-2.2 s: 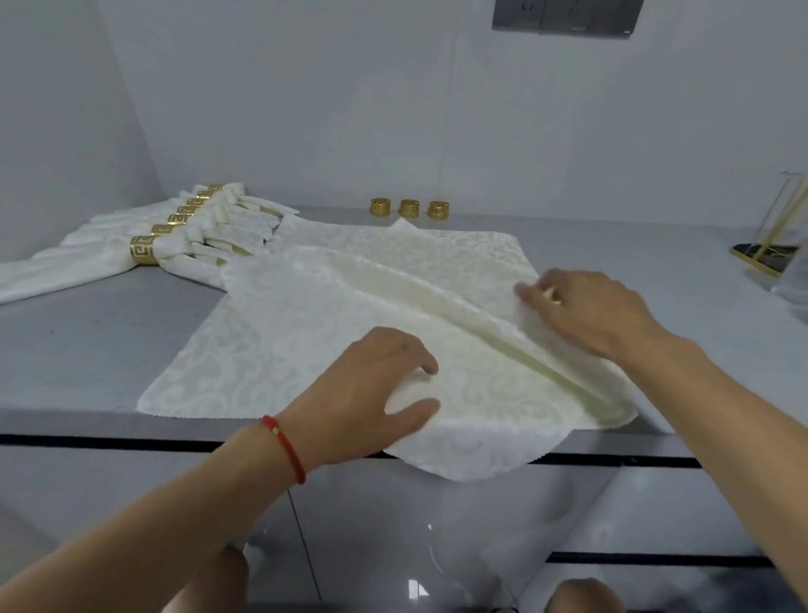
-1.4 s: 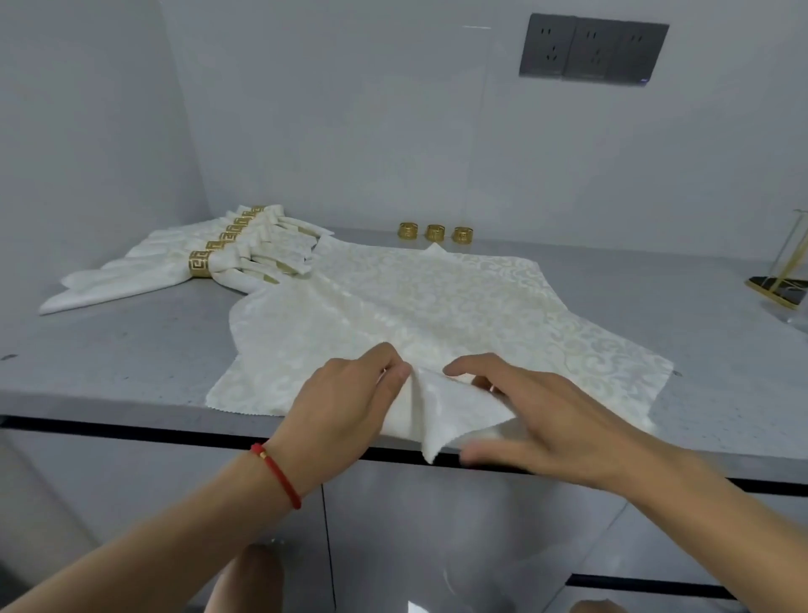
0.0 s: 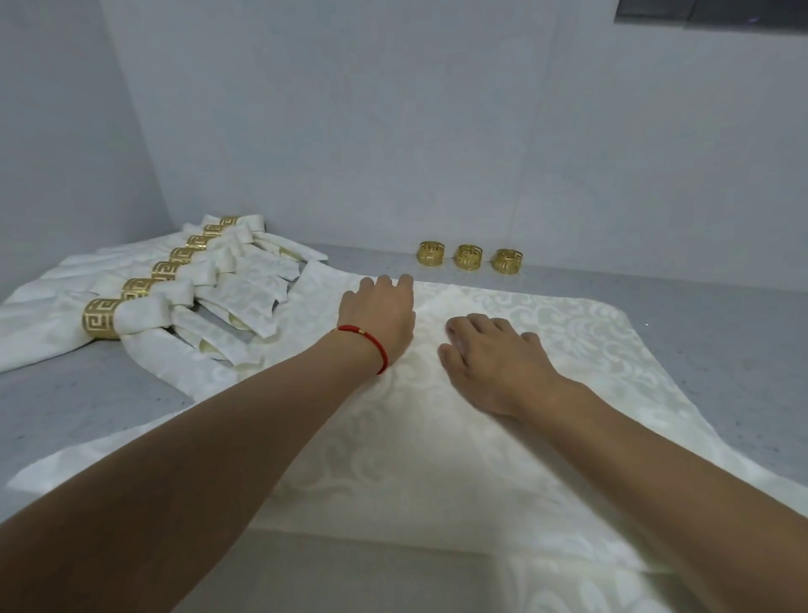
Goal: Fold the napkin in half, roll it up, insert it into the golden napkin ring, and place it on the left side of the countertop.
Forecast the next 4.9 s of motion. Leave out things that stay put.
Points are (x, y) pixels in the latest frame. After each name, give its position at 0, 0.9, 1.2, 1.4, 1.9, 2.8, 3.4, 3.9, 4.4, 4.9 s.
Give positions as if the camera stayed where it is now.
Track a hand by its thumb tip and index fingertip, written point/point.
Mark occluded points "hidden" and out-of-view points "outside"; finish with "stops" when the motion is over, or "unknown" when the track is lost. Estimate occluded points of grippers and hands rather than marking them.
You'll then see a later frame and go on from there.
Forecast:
white patterned cloth napkin: (423, 430) (435, 443) (436, 439) (446, 446) (440, 445) (442, 446) (443, 443) (448, 449) stops
left hand: (407, 303)/(401, 288) (437, 319)/(443, 326) (434, 285)/(441, 289) (438, 292)/(438, 293) (422, 295)/(446, 300) (410, 308)/(441, 311) (429, 315)/(436, 319) (429, 320)/(438, 318) (416, 316)/(436, 325) (408, 332)/(430, 339)
right hand: (448, 340)/(454, 338) (473, 296)/(467, 302) (482, 301)/(462, 303) (476, 301)/(460, 304) (479, 306)/(460, 311) (481, 313)/(467, 314) (483, 321)/(473, 320) (474, 329)/(474, 328) (488, 333)/(477, 336) (504, 345)/(488, 352)

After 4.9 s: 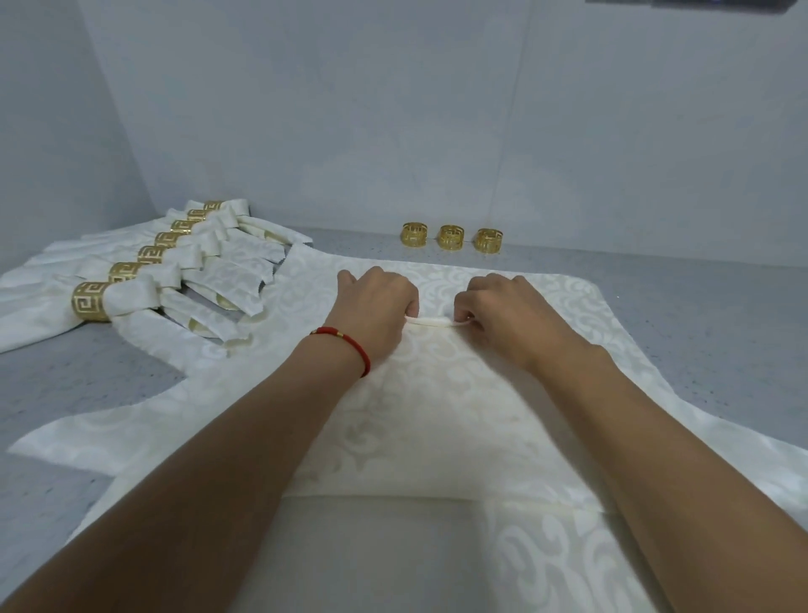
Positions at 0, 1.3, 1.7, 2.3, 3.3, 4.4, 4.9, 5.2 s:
white patterned cloth napkin: (432, 415) (435, 420) (433, 422) (435, 420) (440, 421) (445, 447) (447, 445) (446, 465)
left hand: (390, 308)/(412, 313) (381, 320)/(408, 329) (397, 336)/(410, 330) (396, 340)/(403, 352) (371, 363)/(396, 371) (378, 400)/(395, 411) (389, 403)/(401, 406) (357, 435)/(390, 454)
right hand: (482, 317)/(466, 324) (499, 337)/(482, 341) (488, 345)/(474, 339) (488, 353)/(479, 348) (490, 371)/(481, 373) (516, 416)/(502, 419) (518, 417)/(500, 411) (532, 444)/(504, 443)

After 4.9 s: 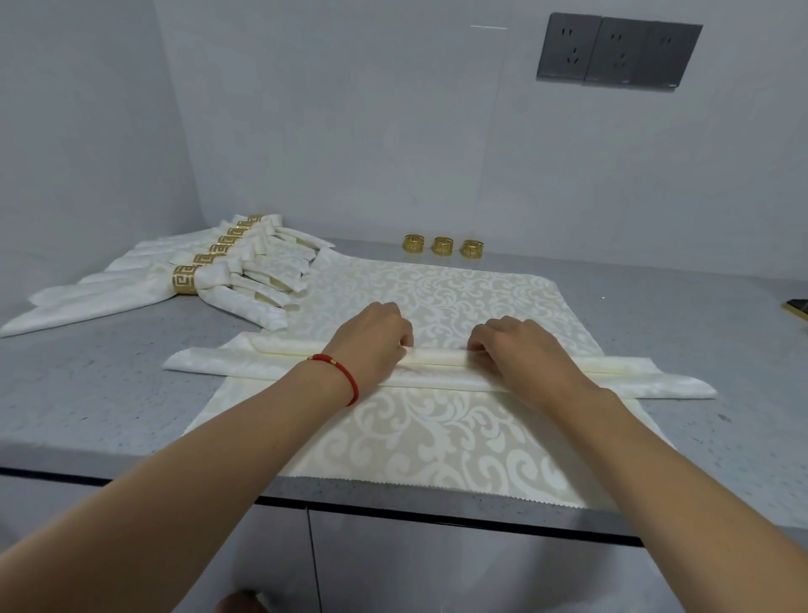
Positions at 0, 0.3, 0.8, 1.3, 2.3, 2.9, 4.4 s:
white patterned cloth napkin: (439, 368) (439, 374) (435, 381) (425, 390) (415, 389) (420, 394) (460, 396)
left hand: (401, 339)/(409, 344) (381, 355)/(403, 363) (388, 383)/(406, 373) (373, 427)/(412, 403) (389, 368)/(379, 377) (393, 385)/(404, 382) (406, 378)/(399, 375)
right hand: (486, 347)/(474, 346) (494, 362)/(476, 363) (464, 401)/(461, 373) (429, 346)/(434, 338) (404, 378)/(407, 334) (410, 371)/(409, 353) (504, 390)/(498, 390)

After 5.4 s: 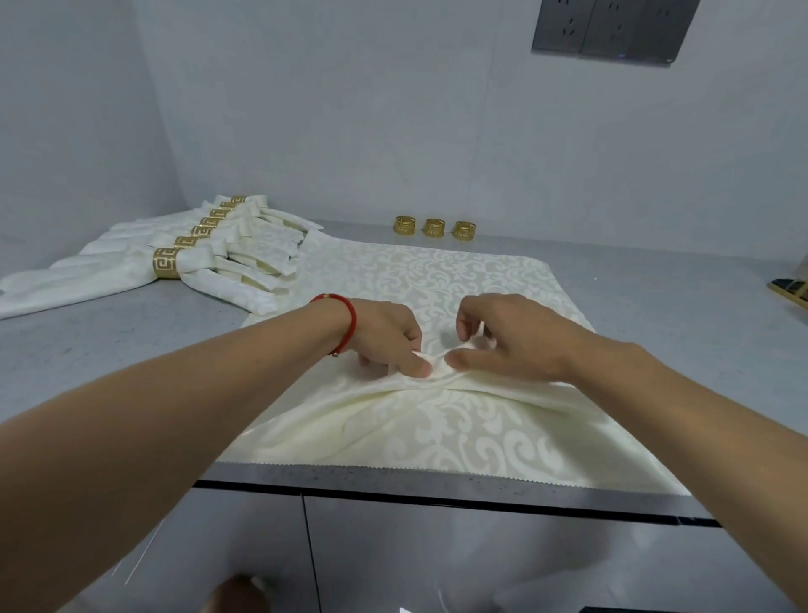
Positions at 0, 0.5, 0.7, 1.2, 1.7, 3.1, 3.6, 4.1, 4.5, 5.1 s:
white patterned cloth napkin: (439, 373) (446, 364) (447, 353) (451, 356) (452, 349) (370, 260) (377, 248) (392, 246) (394, 247) (407, 259)
golden napkin ring: (465, 230) (465, 230) (465, 230) (465, 230) (465, 230) (459, 227) (502, 232) (491, 259) (475, 264) (455, 270)
left hand: (432, 371)/(405, 363) (449, 363)/(439, 357) (446, 353)/(438, 339) (443, 353)/(436, 346) (445, 354)/(443, 333) (359, 261)/(353, 256) (359, 271)/(362, 253) (371, 267)/(370, 257) (376, 267)/(371, 257) (382, 272)/(386, 263)
right hand: (447, 359)/(464, 340) (456, 351)/(446, 349) (452, 341)/(442, 340) (459, 343)/(450, 353) (450, 343)/(442, 340) (463, 241)/(466, 236) (504, 230)/(504, 238) (495, 263)/(491, 249) (475, 274)/(477, 255) (452, 288)/(464, 266)

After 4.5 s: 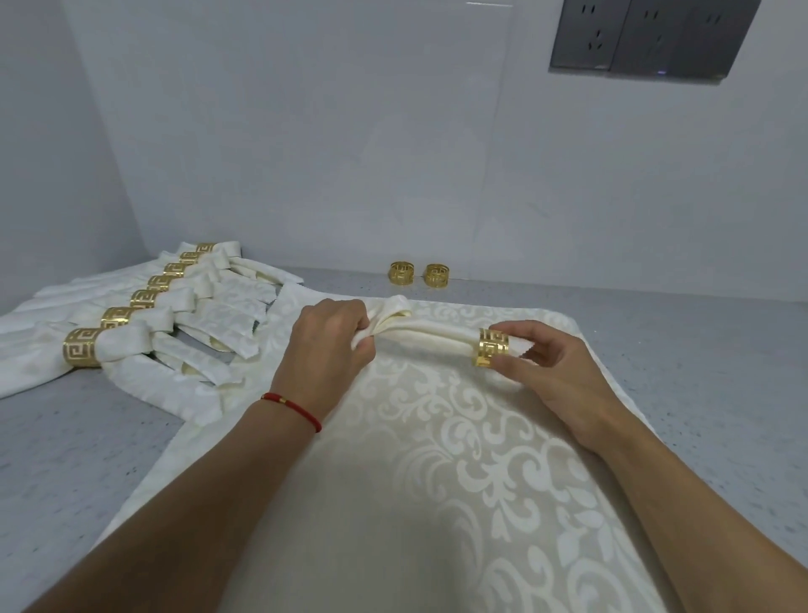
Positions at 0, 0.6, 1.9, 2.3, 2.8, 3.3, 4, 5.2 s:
white patterned cloth napkin: (383, 320) (399, 337) (450, 344) (452, 347) (442, 363) (459, 353) (453, 369) (395, 414)
golden napkin ring: (491, 349) (463, 360) (479, 346) (479, 349) (465, 355) (434, 356) (432, 373) (423, 406)
left hand: (360, 345)/(352, 337) (368, 354)/(370, 347) (412, 344)/(414, 361) (416, 345)/(415, 361) (478, 375)/(471, 316) (447, 353)/(441, 337) (450, 375)/(443, 345) (403, 398)/(397, 388)
right hand: (491, 361)/(492, 334) (460, 382)/(475, 351) (467, 343)/(465, 353) (467, 344)/(464, 349) (465, 353)/(469, 354) (472, 338)/(476, 343) (476, 331)/(474, 356) (423, 412)/(425, 363)

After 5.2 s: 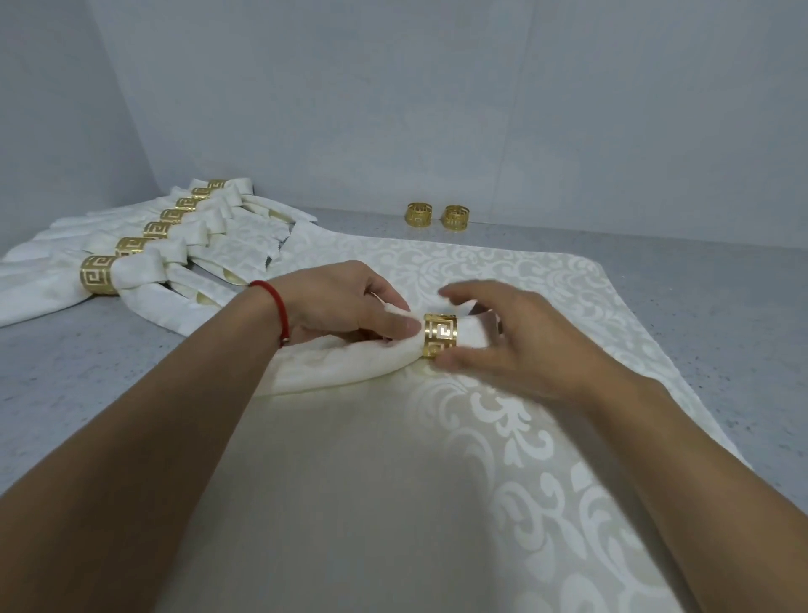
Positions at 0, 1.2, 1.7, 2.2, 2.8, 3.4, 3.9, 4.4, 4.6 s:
white patterned cloth napkin: (410, 345) (194, 329) (61, 316) (76, 309) (28, 315) stops
golden napkin ring: (439, 336) (219, 315) (45, 308) (55, 305) (43, 310) stops
white patterned cloth napkin: (436, 392) (436, 392) (436, 392) (436, 392) (432, 369) (507, 383) (504, 438) (490, 455) (493, 461)
left hand: (418, 329)/(412, 322) (182, 304)/(168, 321) outside (10, 281)/(26, 265) (325, 357)/(327, 352) (401, 325)/(410, 318) (451, 511)/(480, 453) outside/(484, 589) outside/(494, 558)
right hand: (439, 344)/(442, 298) (262, 312)/(303, 331) (95, 302)/(135, 301) (197, 254)/(210, 272) (570, 323)/(564, 331) (663, 381)/(656, 379) outside outside (579, 602)/outside

